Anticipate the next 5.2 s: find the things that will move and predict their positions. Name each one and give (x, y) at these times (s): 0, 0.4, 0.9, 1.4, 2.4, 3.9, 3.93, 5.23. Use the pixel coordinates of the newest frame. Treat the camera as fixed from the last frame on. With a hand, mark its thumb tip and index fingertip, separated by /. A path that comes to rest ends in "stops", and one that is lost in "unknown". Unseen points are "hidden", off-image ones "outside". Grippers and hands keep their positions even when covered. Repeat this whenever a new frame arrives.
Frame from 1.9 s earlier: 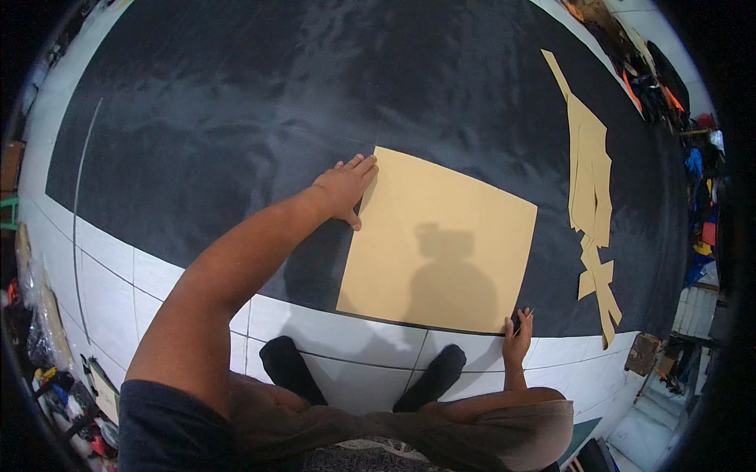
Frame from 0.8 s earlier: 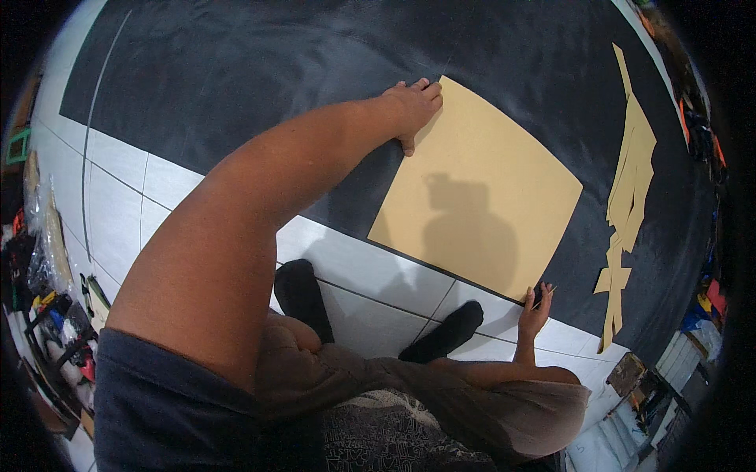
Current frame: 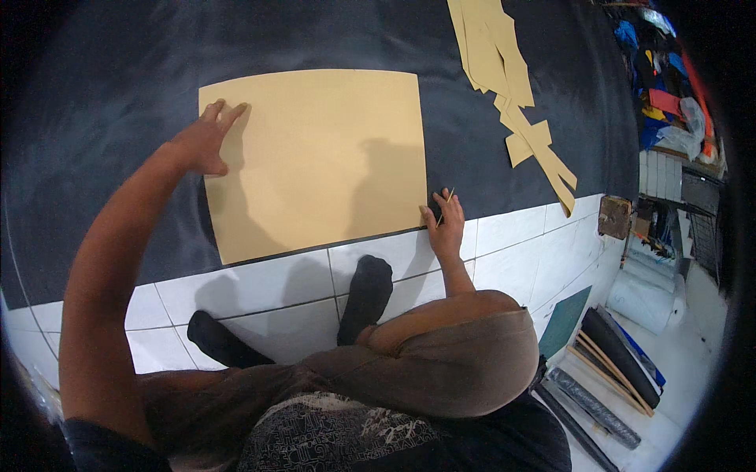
thin yellowish marking pen: (446, 204) (419, 228) (399, 122) (207, 88) (257, 76) (384, 71) (395, 73) (420, 78)
left hand: (223, 176)/(238, 112) (243, 176)/(243, 109) (247, 177)/(240, 101) (248, 181)/(235, 110) (250, 179)/(242, 104) (246, 184)/(242, 102) stops
right hand: (424, 210)/(435, 195) (408, 249)/(409, 229) (392, 124)/(394, 114) (203, 84)/(203, 84) (250, 77)/(251, 75) (377, 68)/(378, 68) (382, 69)/(383, 69) (418, 74)/(415, 76)

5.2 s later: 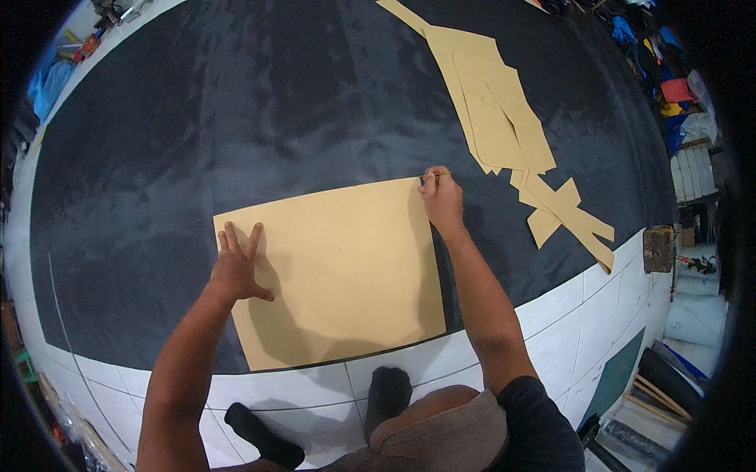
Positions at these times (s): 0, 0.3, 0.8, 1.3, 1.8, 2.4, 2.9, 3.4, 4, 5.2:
thin yellowish marking pen: (432, 176) (432, 176) (363, 269) (286, 369) (274, 369) (308, 365) (370, 355) (415, 343) (447, 333) hidden
left hand: (268, 304)/(254, 224) (269, 302)/(256, 223) (272, 301)/(260, 222) (277, 289)/(270, 211) (281, 288)/(272, 211) (281, 287)/(272, 211) (275, 289)/(268, 211) (270, 289)/(264, 212) (263, 290)/(260, 214) (257, 289)/(256, 211)
right hand: (429, 173)/(428, 174) (429, 172)/(428, 173) (403, 191)/(402, 185) (283, 374)/(278, 368) (277, 374)/(268, 368) (313, 370)/(304, 364) (365, 360)/(361, 353) (406, 346)/(405, 339) (436, 338)/(439, 331) (381, 352)/(384, 345)

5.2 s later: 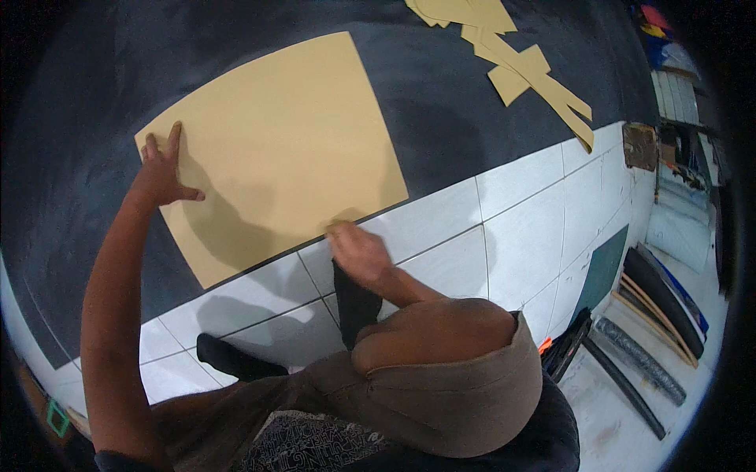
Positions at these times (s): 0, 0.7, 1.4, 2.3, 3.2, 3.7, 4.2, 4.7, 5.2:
thin yellowish marking pen: hidden (434, 187) (358, 41) (367, 68) (395, 141) (409, 187) (414, 205) (417, 215) (407, 184)
right hand: (336, 239)/(338, 230) (424, 185)/(425, 180) (356, 38)/(355, 35) (363, 62)/(364, 61) (389, 138)/(388, 131) (404, 182)/(402, 178) (408, 205)/(408, 197) (410, 213)/(411, 208) (403, 186)/(404, 177)

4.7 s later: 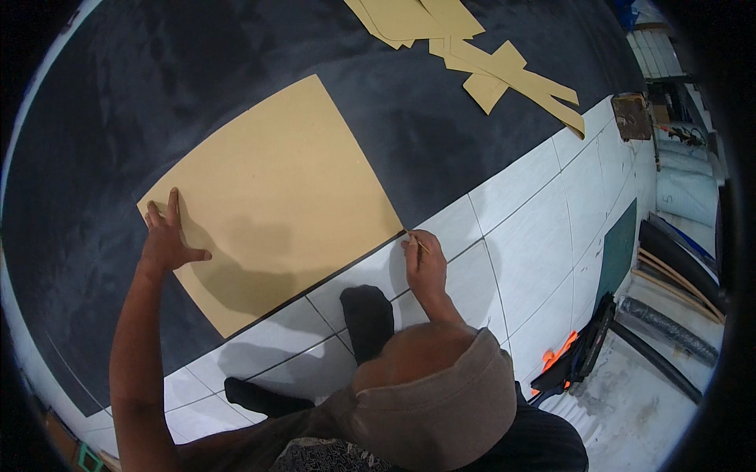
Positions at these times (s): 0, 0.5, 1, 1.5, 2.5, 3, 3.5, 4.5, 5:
tan rectangular cardboard template: (268, 204) (268, 204) (268, 204) (268, 204) (246, 177) (191, 83) (199, 65) (177, 77) (177, 77)
thin yellowish marking pen: (418, 242) (402, 214) hidden hidden (421, 193) (422, 183) (419, 190) outside hidden
left hand: (204, 261)/(172, 188) (204, 262)/(172, 189) (206, 265)/(172, 191) (206, 266)/(170, 194) (259, 276)/(241, 241) (193, 132)/(172, 122) (134, 222)/(122, 193) (139, 263)/(127, 275) (155, 271)/(134, 282)
right hand: (410, 241)/(411, 236) (399, 217)/(398, 208) (344, 117)/(341, 110) (341, 114)/(337, 106) (407, 195)/(409, 190) (400, 184)/(408, 184) (399, 193)/(406, 193) outside unknown

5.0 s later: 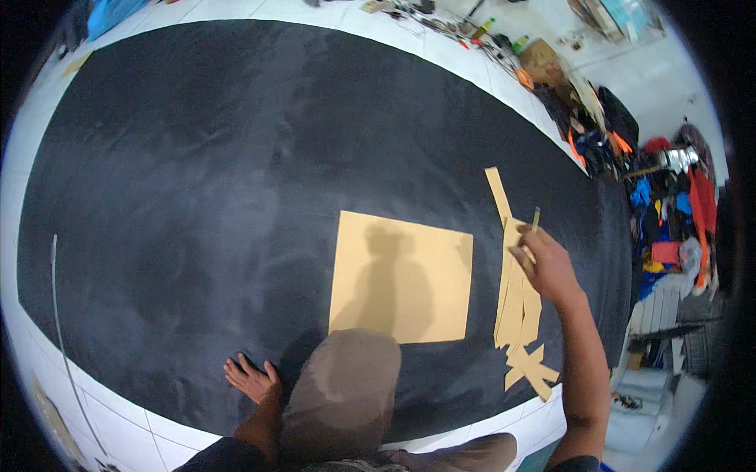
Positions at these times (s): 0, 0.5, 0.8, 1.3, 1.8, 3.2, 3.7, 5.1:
tan rectangular cardboard template: (403, 280) (403, 280) (403, 280) (405, 284) (426, 284) (423, 286) stops
thin yellowish marking pen: (534, 227) (557, 263) (515, 263) (445, 289) (474, 302) (473, 309) (469, 310) (458, 317)
left hand: (263, 363)/(235, 356) (259, 357)/(233, 352) (242, 359)/(222, 351) (280, 362)/(262, 345) (289, 333)/(271, 310) (303, 342)/(277, 326) (302, 303)/(275, 278) (348, 311)/(344, 283)
right hand: (512, 255)/(519, 241) (541, 275)/(548, 270) (504, 279)/(509, 275) (436, 304)/(437, 288) (464, 313)/(468, 296) (468, 314)/(470, 302) (464, 316)/(466, 303) (450, 334)/(446, 314)

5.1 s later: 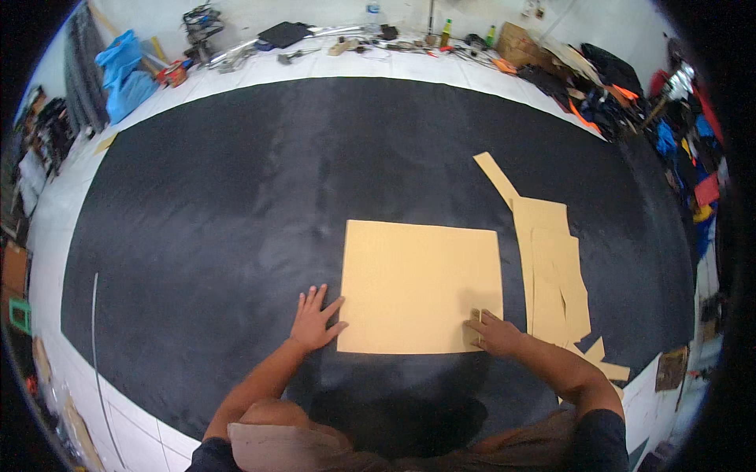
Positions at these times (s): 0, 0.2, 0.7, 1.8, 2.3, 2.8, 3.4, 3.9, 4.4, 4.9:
tan rectangular cardboard template: (422, 288) (419, 292) (415, 289) (416, 286) (395, 290) (394, 291) (398, 297) (404, 298) (403, 298) (397, 293)
thin yellowish marking pen: (481, 322) (493, 315) (538, 302) (481, 337) (467, 344) (466, 346) (508, 325) (501, 331) stops
left hand: (345, 325)/(340, 297) (343, 331)/(339, 305) (325, 325)/(325, 300) (334, 324)/(335, 293) (322, 341)/(323, 295) (318, 342)/(321, 294) (305, 343)/(312, 294) (301, 343)/(310, 293) (306, 343)/(309, 296) (315, 344)/(319, 296)
right hand: (474, 344)/(466, 321) (485, 336)/(481, 316) (529, 313)/(533, 305) (471, 349)/(468, 330) (458, 357)/(453, 338) (459, 357)/(452, 340) (489, 337)/(496, 319) (480, 344)/(489, 324) (481, 344)/(490, 324) (488, 344)/(496, 325)

